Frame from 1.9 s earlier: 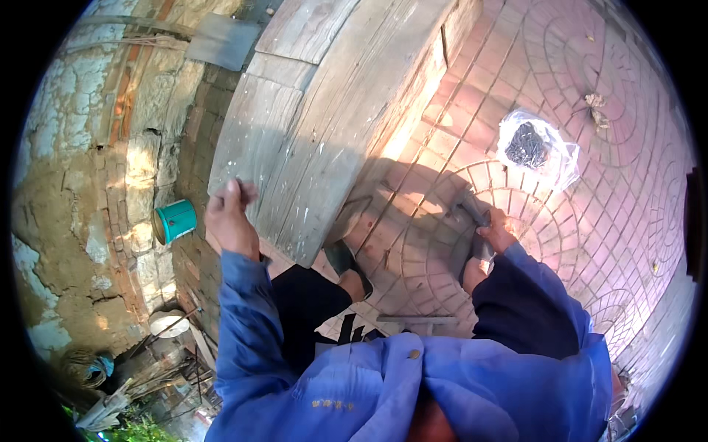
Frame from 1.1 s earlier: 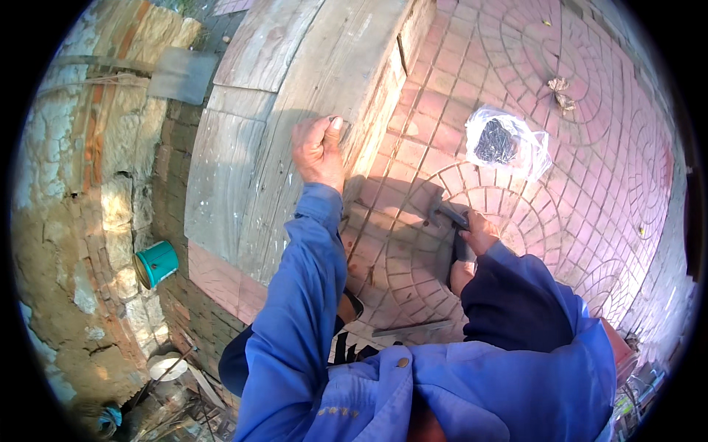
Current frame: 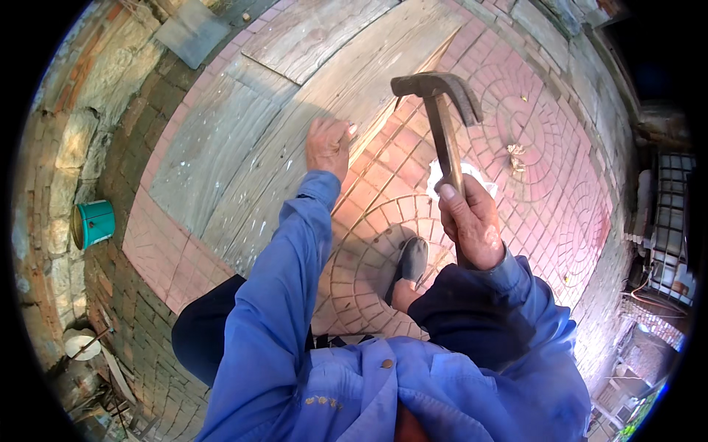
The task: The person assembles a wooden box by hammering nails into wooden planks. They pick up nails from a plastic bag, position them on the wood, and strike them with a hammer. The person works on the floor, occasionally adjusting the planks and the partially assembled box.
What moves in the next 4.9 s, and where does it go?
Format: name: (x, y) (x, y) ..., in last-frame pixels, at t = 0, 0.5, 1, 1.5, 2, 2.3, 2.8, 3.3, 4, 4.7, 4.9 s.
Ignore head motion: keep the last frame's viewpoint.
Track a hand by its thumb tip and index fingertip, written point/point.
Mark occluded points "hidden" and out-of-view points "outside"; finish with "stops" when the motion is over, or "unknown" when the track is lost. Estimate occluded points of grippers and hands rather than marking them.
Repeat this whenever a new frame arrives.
claw hammer: (441, 127) (427, 132) (403, 125) (395, 126) (418, 106) (406, 140) (412, 150) (402, 135) (420, 123) (395, 36) (514, 78)
left hand: (353, 130)/(350, 128) (353, 129)/(349, 128) (358, 131)/(353, 127) (355, 136)/(351, 125) (336, 174)/(312, 130) (338, 172)/(314, 130) unknown
right hand: (445, 188)/(443, 203) (435, 185)/(437, 204) (421, 173)/(424, 181) (422, 167)/(425, 185) (430, 161)/(432, 176) (429, 175)/(438, 194) (429, 182)/(440, 193) (425, 162)/(434, 169) (432, 164)/(437, 182) (425, 108)/(419, 138) (433, 144)/(422, 155)

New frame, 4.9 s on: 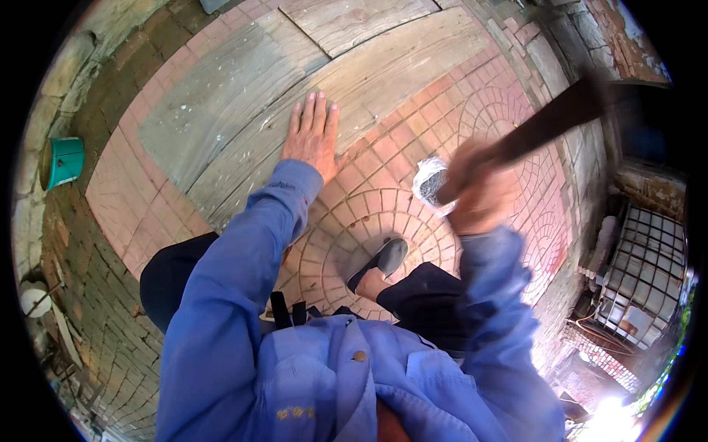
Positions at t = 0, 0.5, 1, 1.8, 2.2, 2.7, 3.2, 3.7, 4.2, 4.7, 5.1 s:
claw hammer: (548, 124) (562, 168) (533, 147) (398, 139) (361, 238) (349, 266) (315, 262) (313, 258) (311, 260) (318, 269) (318, 269)
wooden plank box: (303, 84) (303, 84) (303, 84) (303, 84) (303, 84) (303, 94) (309, 86) (324, 76) (324, 72) (314, 75) (303, 87)
right hand: (470, 153)/(450, 158) (486, 182)/(449, 173) (484, 173)/(443, 186) (390, 162)/(395, 182) (361, 251)/(365, 266) (352, 279)/(355, 283) (327, 288)/(328, 284) (325, 283)/(326, 281) (317, 284)/(318, 282) (306, 175)/(308, 180) (313, 151)/(318, 159)

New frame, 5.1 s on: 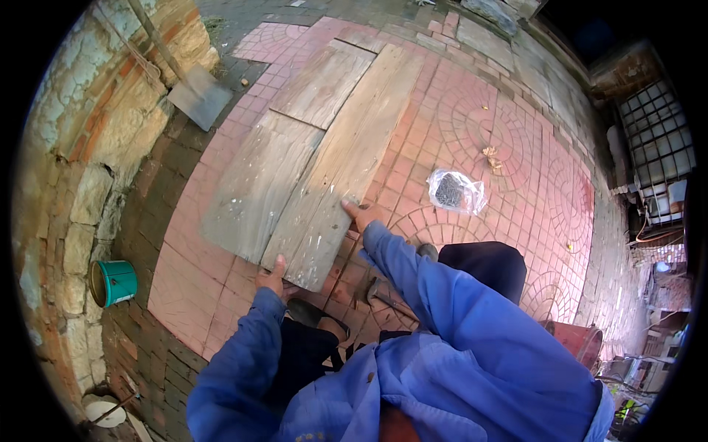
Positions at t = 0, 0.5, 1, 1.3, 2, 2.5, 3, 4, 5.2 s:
wooden plank box: (312, 160) (297, 164) (271, 211) (270, 212) (286, 200) (281, 191) (289, 188) (285, 218) (290, 209)
left hand: (281, 256)/(282, 262) (232, 259)/(240, 267) (170, 322)/(172, 324) (267, 288)/(260, 275) (319, 209)/(315, 196) (307, 191)/(294, 180) (320, 200)/(306, 183) (333, 261)/(317, 221) (380, 191)/(377, 171)
right hand: (342, 203)/(348, 209) (311, 214)/(322, 213) (323, 336)/(326, 329) (368, 259)/(368, 258) (372, 279)/(372, 277) (386, 203)/(385, 205) (390, 131)/(389, 132) (401, 187)/(403, 182) (452, 201)/(450, 200)

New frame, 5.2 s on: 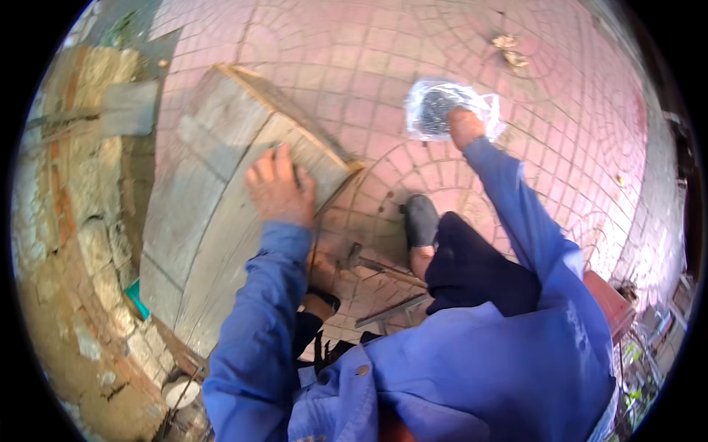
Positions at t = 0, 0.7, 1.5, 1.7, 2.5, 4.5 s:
claw hammer: (376, 265) (376, 265) (376, 265) (376, 265) (376, 265) (231, 134)
small steel nail: hidden hidden (383, 185) (376, 206) (272, 124) (286, 122)
left hand: (299, 170)/(284, 144) (295, 171)/(284, 144) (366, 204)/(372, 183) (363, 222)/(372, 202) (268, 127)/(266, 127) (285, 123)/(282, 123)
right hand: (453, 122)/(451, 119) (440, 120)/(443, 117) (383, 180)/(384, 191) (380, 210)/(385, 221) (385, 259)/(390, 254) (331, 180)/(341, 171)

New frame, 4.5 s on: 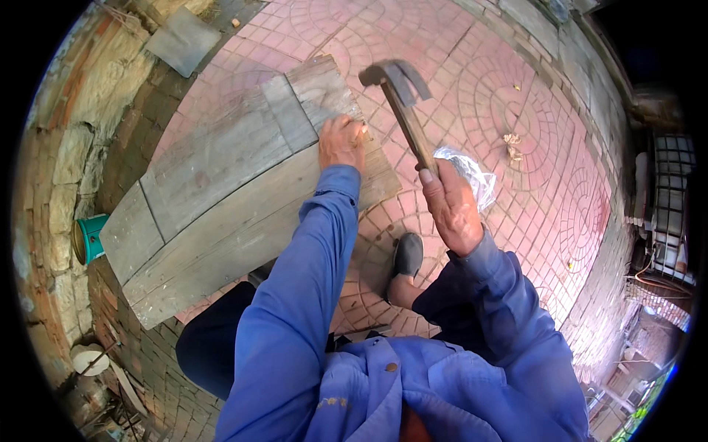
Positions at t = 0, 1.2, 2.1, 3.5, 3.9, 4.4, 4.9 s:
claw hammer: (405, 114) (422, 103) (403, 133) (537, 125) (453, 69) (438, 177) (405, 232)
left hand: (361, 130)/(360, 130) (359, 201)/(372, 169) stops
right hand: (422, 180)/(421, 179) (444, 156)/(445, 171) (428, 170)/(432, 180) (482, 169)/(463, 165) (452, 148)/(443, 154) (449, 202)/(457, 208) (417, 254)/(422, 251)

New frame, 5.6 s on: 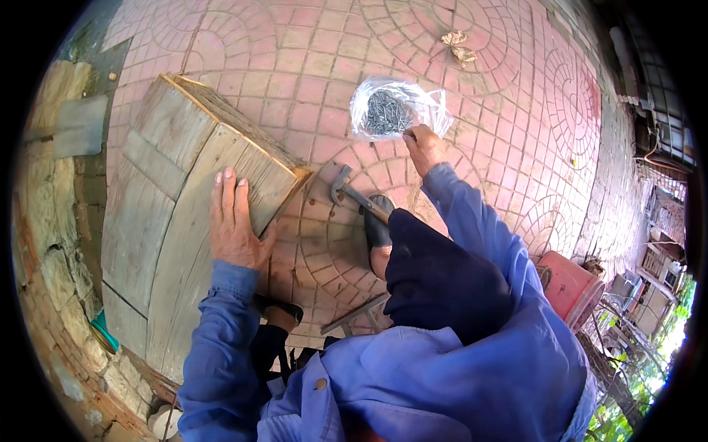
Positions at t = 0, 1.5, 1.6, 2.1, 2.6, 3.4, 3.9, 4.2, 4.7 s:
right hand: (406, 138)/(408, 135) (387, 130)/(389, 123) (376, 131)/(377, 120) (405, 111)/(407, 109) (404, 110)/(404, 111) (412, 112)/(412, 109) (383, 150)/(390, 160) (382, 152)/(384, 160) (400, 107)/(412, 71)

